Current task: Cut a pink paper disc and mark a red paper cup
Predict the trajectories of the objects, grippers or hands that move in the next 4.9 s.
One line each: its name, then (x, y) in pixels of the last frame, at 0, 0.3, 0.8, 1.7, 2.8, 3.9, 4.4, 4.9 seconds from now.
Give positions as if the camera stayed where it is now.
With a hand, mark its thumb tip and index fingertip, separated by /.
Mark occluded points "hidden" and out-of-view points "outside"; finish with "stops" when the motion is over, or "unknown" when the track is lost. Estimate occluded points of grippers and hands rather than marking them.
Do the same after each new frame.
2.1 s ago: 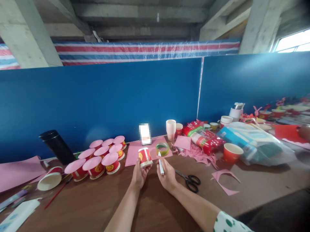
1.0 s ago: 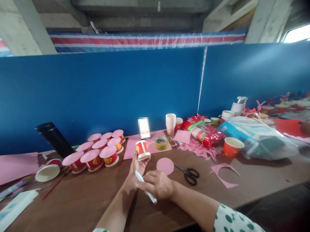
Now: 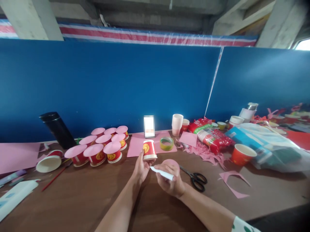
white marker pen: (162, 173) (166, 166) (167, 163) (167, 160) (168, 160) hidden hidden hidden
right hand: (159, 174)/(154, 170) (162, 165)/(159, 163) unknown

